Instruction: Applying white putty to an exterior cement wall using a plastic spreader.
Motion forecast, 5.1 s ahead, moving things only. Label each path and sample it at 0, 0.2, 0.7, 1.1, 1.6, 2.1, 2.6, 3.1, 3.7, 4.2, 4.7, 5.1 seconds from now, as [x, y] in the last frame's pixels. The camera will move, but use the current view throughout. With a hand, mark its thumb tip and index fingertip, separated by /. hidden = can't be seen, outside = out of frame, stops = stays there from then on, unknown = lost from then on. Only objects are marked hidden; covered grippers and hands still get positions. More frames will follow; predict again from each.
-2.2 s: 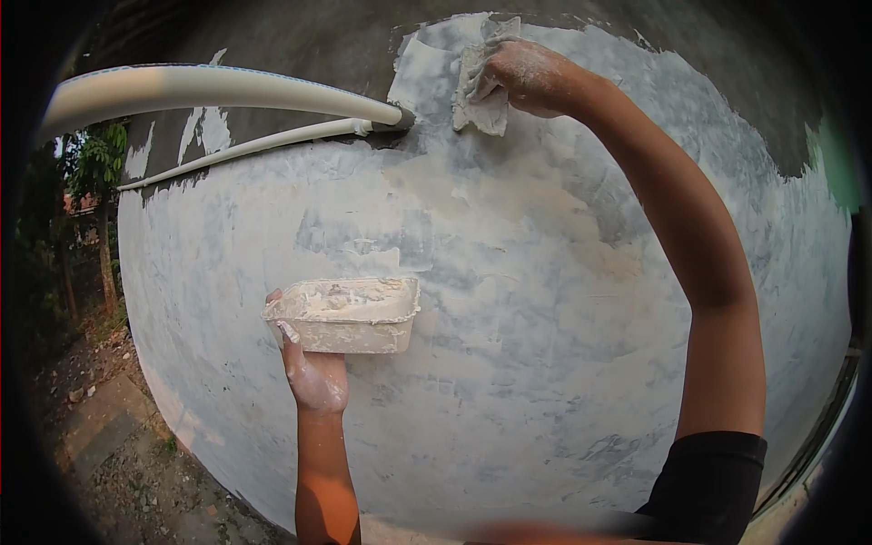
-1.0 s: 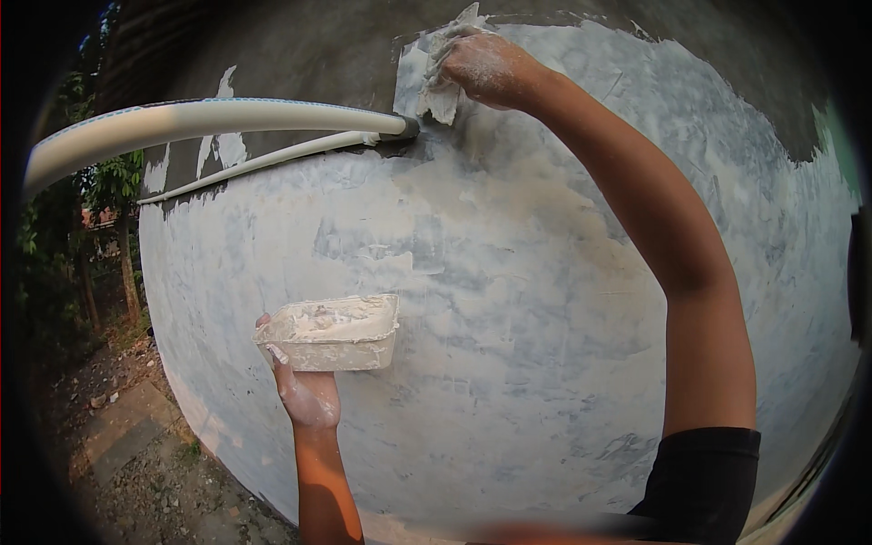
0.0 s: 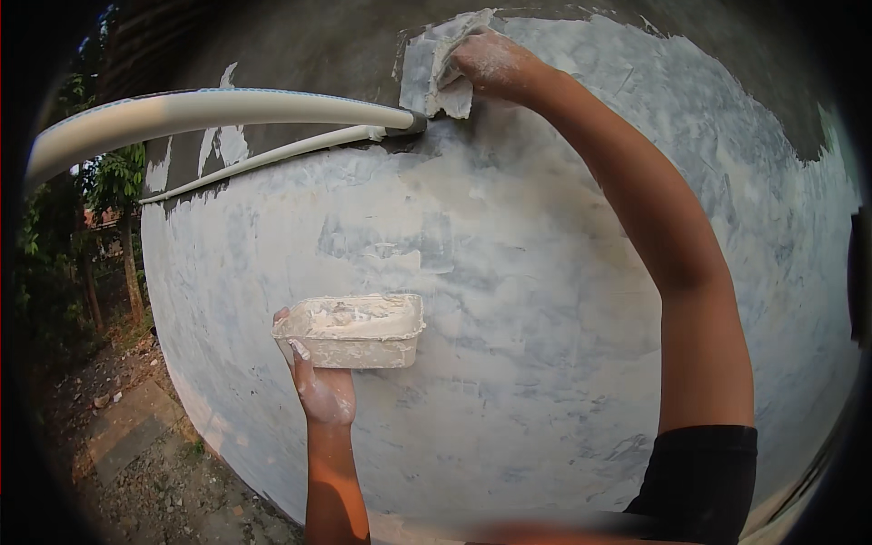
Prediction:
rectangular plastic putty tub: [352, 331] [359, 322] [381, 310] [374, 306] [375, 309] [404, 271] [394, 248] [405, 236] [448, 197] [446, 203] [483, 208] [459, 202]
putty-coated plastic spreader: [452, 65] [519, 74] [457, 37] [523, 41] [461, 43] [503, 18] [554, 41] [477, 0] [516, 54] outside [614, 56] outside
left hand: [293, 336]/[294, 303] [297, 328]/[299, 297] [314, 317]/[315, 285] [311, 311]/[314, 276] [302, 317]/[306, 283] [336, 271]/[338, 242] [327, 245]/[332, 222] [327, 231]/[336, 206] [375, 211]/[378, 191] [381, 207]/[380, 189] [415, 205]/[419, 184] [385, 205]/[391, 179]
right hand: [473, 73]/[453, 74] [537, 72]/[510, 76] [481, 46]/[466, 44] [545, 47]/[526, 53] [479, 56]/[464, 55] [521, 25]/[503, 28] [575, 48]/[570, 46] [481, 7]/[479, 13] [528, 55]/[528, 57] outside/[508, 1] [623, 47]/[621, 51] [561, 2]/[554, 4]

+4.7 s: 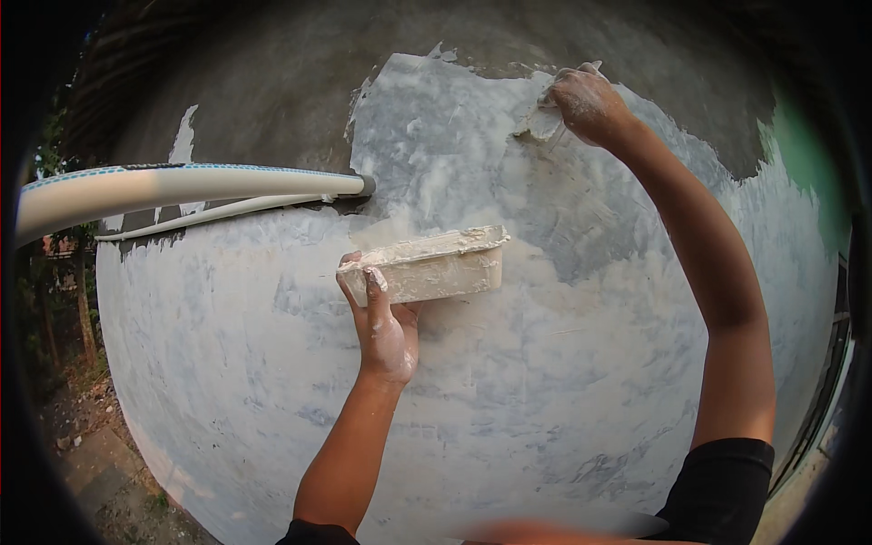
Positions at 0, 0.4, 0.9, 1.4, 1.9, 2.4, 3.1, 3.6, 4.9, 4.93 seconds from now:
rectangular plastic putty tub: [426, 266] [405, 262] [373, 262] [430, 274] [459, 294] [427, 288] [548, 328] [588, 410] [634, 476] [631, 475]
putty-coated plastic spreader: [550, 109] [481, 54] [433, 74] [602, 152] [559, 125] [579, 159] [652, 248] [687, 390] [665, 515] [663, 514]
left hand: [365, 267]/[367, 244] [339, 269]/[341, 241] [310, 271]/[306, 249] [363, 283]/[366, 253] [399, 309]/[388, 274] [358, 308]/[353, 269] [514, 340]/[469, 288] [550, 413]/[536, 361] [603, 442]/[631, 436] [602, 443]/[631, 436]
right hand: [560, 100]/[557, 103] [504, 59]/[497, 60] [450, 70]/[447, 73] [623, 146]/[616, 150] [586, 139]/[582, 135] [620, 171]/[603, 156] [671, 253]/[657, 245] [684, 409]/[689, 392] [667, 530]/[672, 512] [669, 532]/[673, 514]

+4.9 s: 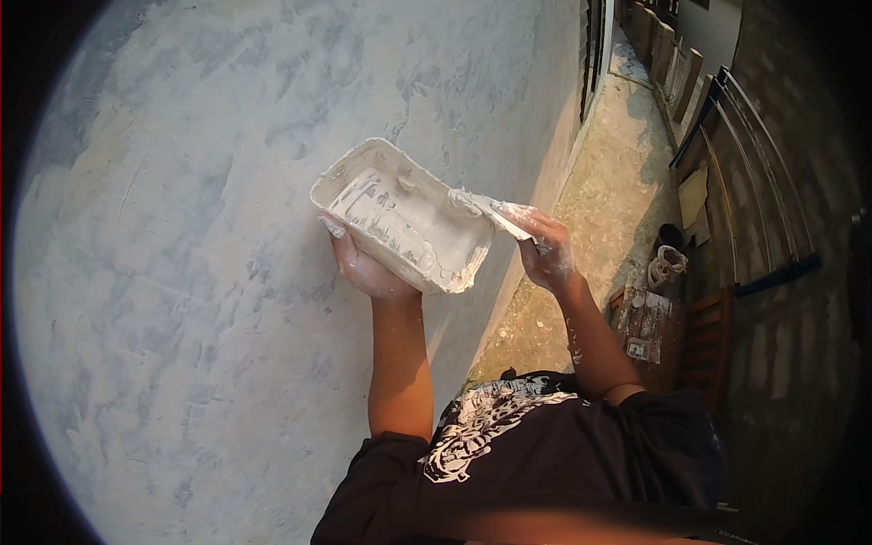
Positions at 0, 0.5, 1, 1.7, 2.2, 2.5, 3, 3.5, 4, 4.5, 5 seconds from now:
rectangular plastic putty tub: [402, 217] [417, 227] [428, 226] [443, 230] [438, 238] [400, 243] [280, 139] hidden hidden hidden hidden
putty-coated plastic spreader: [490, 215] [523, 223] [507, 234] [506, 228] [498, 218] [476, 187] outside hidden hidden hidden hidden
left hand: [325, 219]/[356, 176] [385, 252]/[350, 192] [426, 256]/[379, 189] [475, 276]/[429, 197] [464, 272]/[419, 205] [383, 264]/[333, 207] [216, 173]/[161, 142] unknown
right hand: [518, 226]/[503, 210] [542, 220]/[532, 211] [512, 225]/[511, 209] [500, 227]/[498, 210] [488, 215]/[481, 201] [470, 198]/[470, 172] outside unknown

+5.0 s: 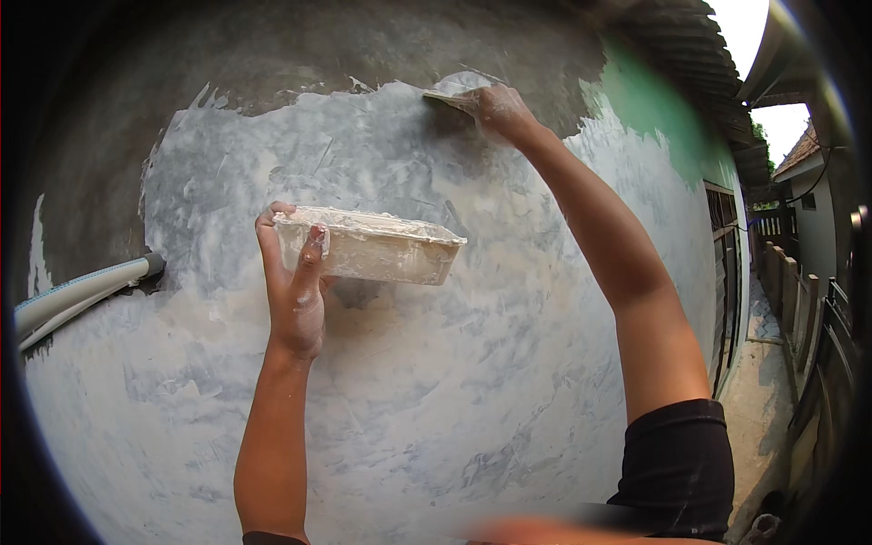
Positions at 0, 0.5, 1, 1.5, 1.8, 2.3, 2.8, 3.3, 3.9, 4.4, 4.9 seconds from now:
rectangular plastic putty tub: [369, 245] [414, 233] [372, 237] [362, 262] [415, 237] [414, 273] [428, 278] [448, 253] [465, 193] [425, 167] [431, 175]
putty-coated plastic spreader: [458, 101] [499, 84] [459, 99] [487, 78] [452, 127] [537, 104] [547, 106] [526, 123] [560, 117] [498, 120] [564, 115]
left hand: [313, 229]/[293, 207] [376, 215]/[334, 187] [321, 227]/[289, 196] [322, 253]/[282, 211] [376, 231]/[343, 197] [376, 274]/[348, 229] [408, 287]/[366, 248] [427, 256]/[379, 219] [420, 179]/[396, 162] [371, 164]/[347, 144] [388, 171]/[360, 154]
right hand: [479, 111]/[459, 101] [500, 99]/[493, 87] [477, 113]/[465, 102] [506, 102]/[504, 93] [471, 122]/[474, 109] [537, 111]/[538, 101] [547, 119]/[552, 109] [521, 145]/[528, 136] [563, 125]/[562, 117] [521, 133]/[525, 119] [567, 130]/[568, 121]

